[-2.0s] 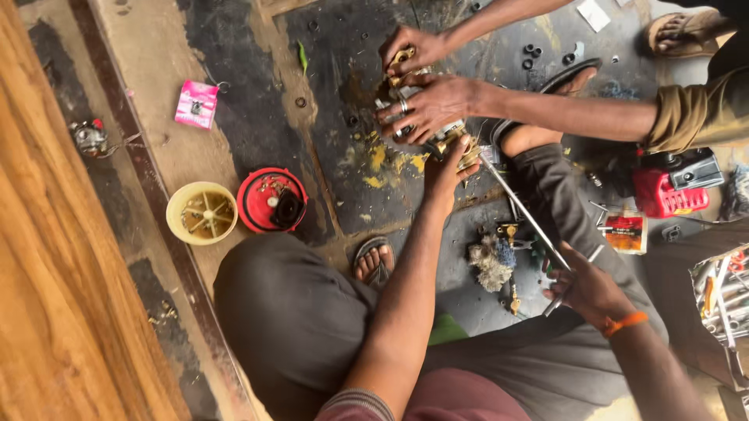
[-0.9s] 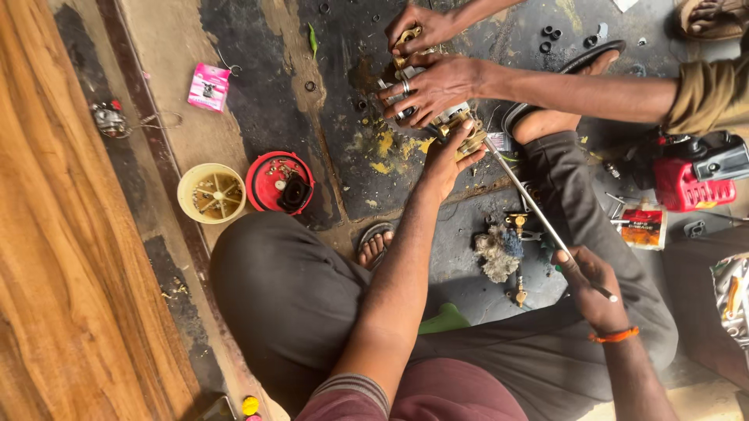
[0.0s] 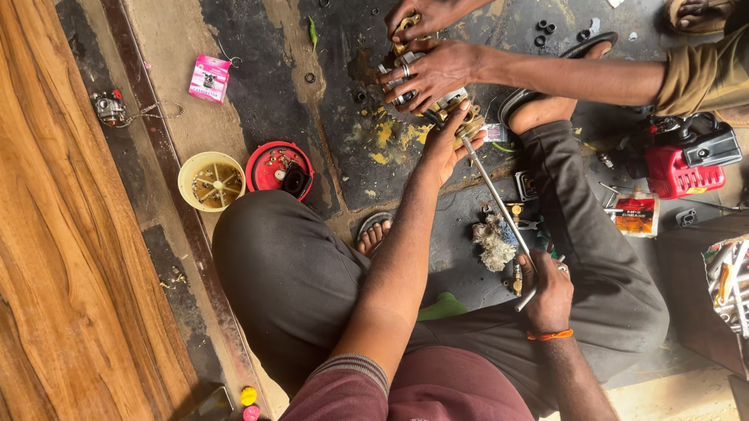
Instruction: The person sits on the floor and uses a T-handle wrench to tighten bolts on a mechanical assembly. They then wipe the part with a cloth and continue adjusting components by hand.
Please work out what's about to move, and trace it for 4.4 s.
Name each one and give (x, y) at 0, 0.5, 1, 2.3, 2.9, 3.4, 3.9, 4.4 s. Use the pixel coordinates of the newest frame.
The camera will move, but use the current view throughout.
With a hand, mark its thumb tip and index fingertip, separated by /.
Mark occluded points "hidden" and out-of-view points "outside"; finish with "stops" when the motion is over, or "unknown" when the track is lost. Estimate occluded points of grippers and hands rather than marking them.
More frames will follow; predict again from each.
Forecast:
steel T-handle wrench: (503, 210) (503, 208) (497, 202) (513, 211) (486, 197) (489, 186) stops
left hand: (464, 107)/(470, 115) (464, 108)/(469, 115) (463, 111)/(469, 120) (445, 110)/(444, 121) (394, 71)/(386, 54) (298, 226)/(329, 216) (247, 250)/(304, 206) (358, 89)/(333, 78)
right hand: (520, 258)/(530, 258) (524, 257)/(535, 257) (523, 251)/(527, 257) (532, 262)/(530, 275) (494, 224)/(498, 209) (472, 145)/(485, 139) (389, 111)/(428, 62) (437, 129)/(437, 83)

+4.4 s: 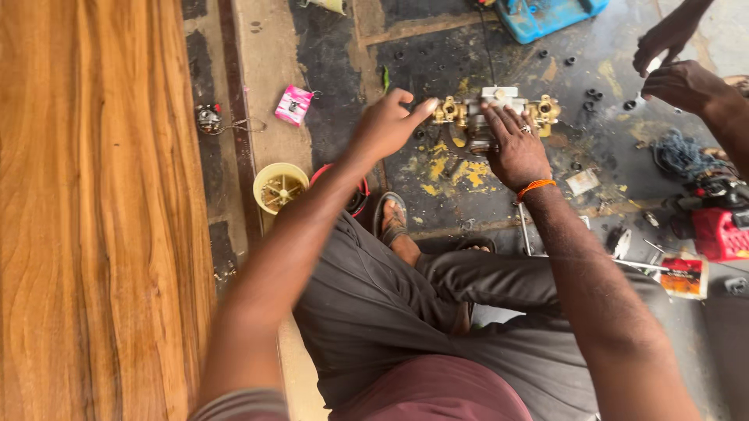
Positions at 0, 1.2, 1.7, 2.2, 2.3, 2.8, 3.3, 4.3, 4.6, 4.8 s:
silver and brass pump assembly: (494, 115) (502, 161) (500, 152) (504, 157) (501, 159) (500, 160) (500, 157) (499, 141) (488, 149) (488, 149)
left hand: (431, 106)/(406, 98) (463, 171)/(455, 142) (445, 163)/(446, 139) (447, 164)/(448, 140) (445, 165)/(445, 143) (444, 167)/(444, 143) (440, 166)/(441, 141) (403, 167)/(388, 133) (229, 255)/(216, 250) (263, 265)/(253, 263)
right hand: (489, 151)/(495, 111) (513, 200)/(517, 202) (489, 202)/(485, 212) (510, 197)/(495, 207) (488, 206)/(478, 215) (507, 199)/(489, 211) (510, 198)/(498, 206) (509, 204)/(500, 194) (538, 222)/(541, 212) (532, 235)/(542, 228)

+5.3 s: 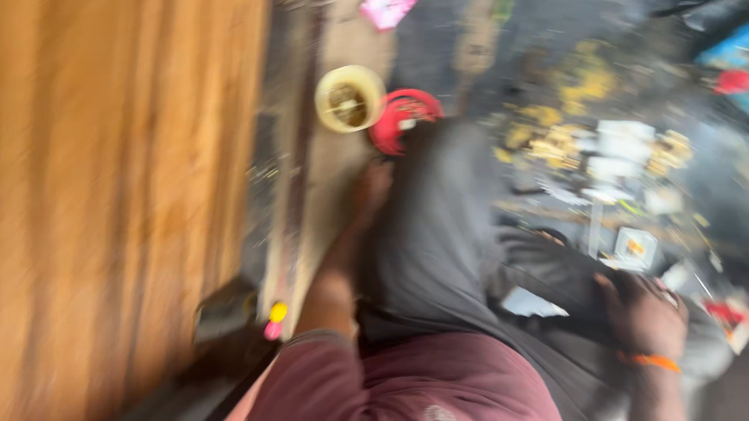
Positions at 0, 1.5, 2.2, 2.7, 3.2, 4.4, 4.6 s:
left hand: (404, 167)/(398, 153) (566, 155)/(558, 148) (565, 153)/(556, 142) (563, 150)/(550, 150) (564, 224)/(569, 232) (691, 155)/(680, 148) (680, 167)/(674, 158)
right hand: (602, 279)/(622, 277) (579, 166)/(585, 159) (577, 160)/(581, 153) (592, 165)/(591, 145) (587, 257)/(606, 238) (713, 180)/(726, 172) (711, 177)/(721, 172)

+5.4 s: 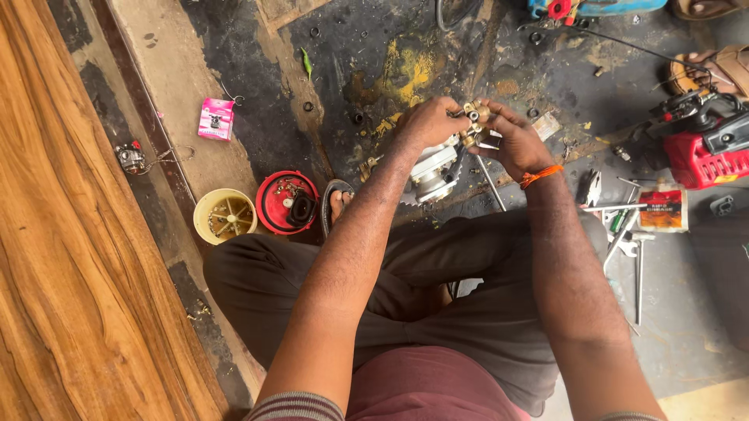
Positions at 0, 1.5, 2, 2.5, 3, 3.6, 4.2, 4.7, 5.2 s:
silver and brass pump assembly: (433, 160) (430, 159) (428, 162) (418, 162) stops
dirty white and blue rag: hidden hidden hidden hidden hidden hidden (477, 254) (504, 241) (568, 238)
left hand: (469, 124)/(458, 113) (462, 128)/(455, 112) (462, 121)/(453, 118) (332, 129)/(333, 116) (186, 331)/(193, 313) (298, 336)/(302, 331) (243, 295)/(247, 292) unknown
right hand: (489, 118)/(481, 103) (485, 120)/(477, 107) (485, 119)/(476, 111) (592, 153)/(590, 134) (440, 274)/(452, 238) (488, 308)/(481, 290) (477, 270)/(504, 263) (514, 236)/(522, 238) (557, 225)/(566, 229)

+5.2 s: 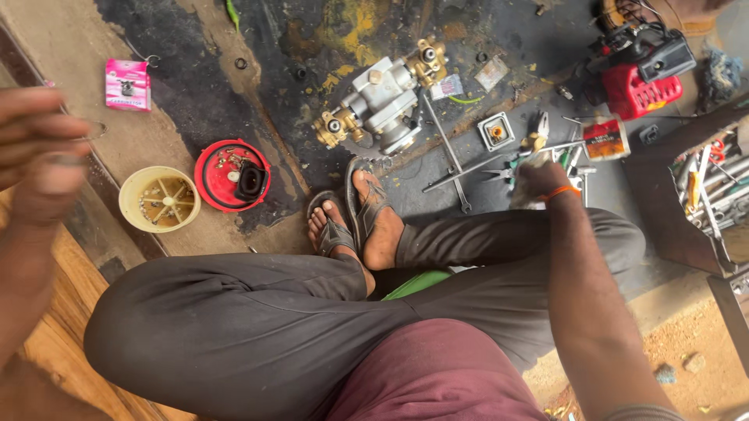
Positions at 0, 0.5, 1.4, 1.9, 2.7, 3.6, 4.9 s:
dirty white and blue rag: (529, 181) (505, 171) (387, 222) (385, 172) (361, 219) (424, 78) (491, 184)
short hose with brass end fittings: (532, 170) (491, 158) (390, 189) (348, 109) (312, 126) (360, 122) (358, 98)
right hand: (518, 170)/(525, 174) (508, 170)/(494, 148) (383, 213)/(360, 206) (385, 188)/(371, 172) (360, 242)/(337, 213) (439, 10)/outside (488, 153)/(487, 160)

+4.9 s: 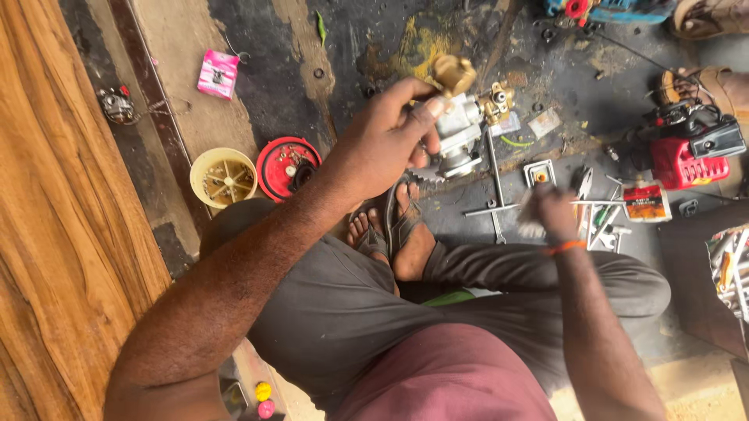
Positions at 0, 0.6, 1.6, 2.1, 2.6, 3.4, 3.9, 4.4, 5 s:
dirty white and blue rag: (534, 213) hidden (504, 212) stops
short hose with brass end fittings: (431, 108) (437, 146) (449, 118) (460, 112) (455, 99) (462, 96) stops
left hand: (441, 109)/(446, 107) (441, 91)/(437, 85) (411, 137)/(396, 147) (412, 132)/(401, 123) (399, 119)/(397, 106) (168, 274)/(146, 268) (182, 279)/(176, 271) (197, 274)/(186, 271) (204, 268)/(190, 266)
right hand: (538, 181)/(535, 187) (454, 226)/(451, 196) (491, 89)/(491, 87) (494, 123)/(503, 116) (456, 152)/(471, 144) (448, 166)/(451, 156) (525, 192)/(518, 185) (463, 238)/(469, 233) (436, 259)/(456, 245)

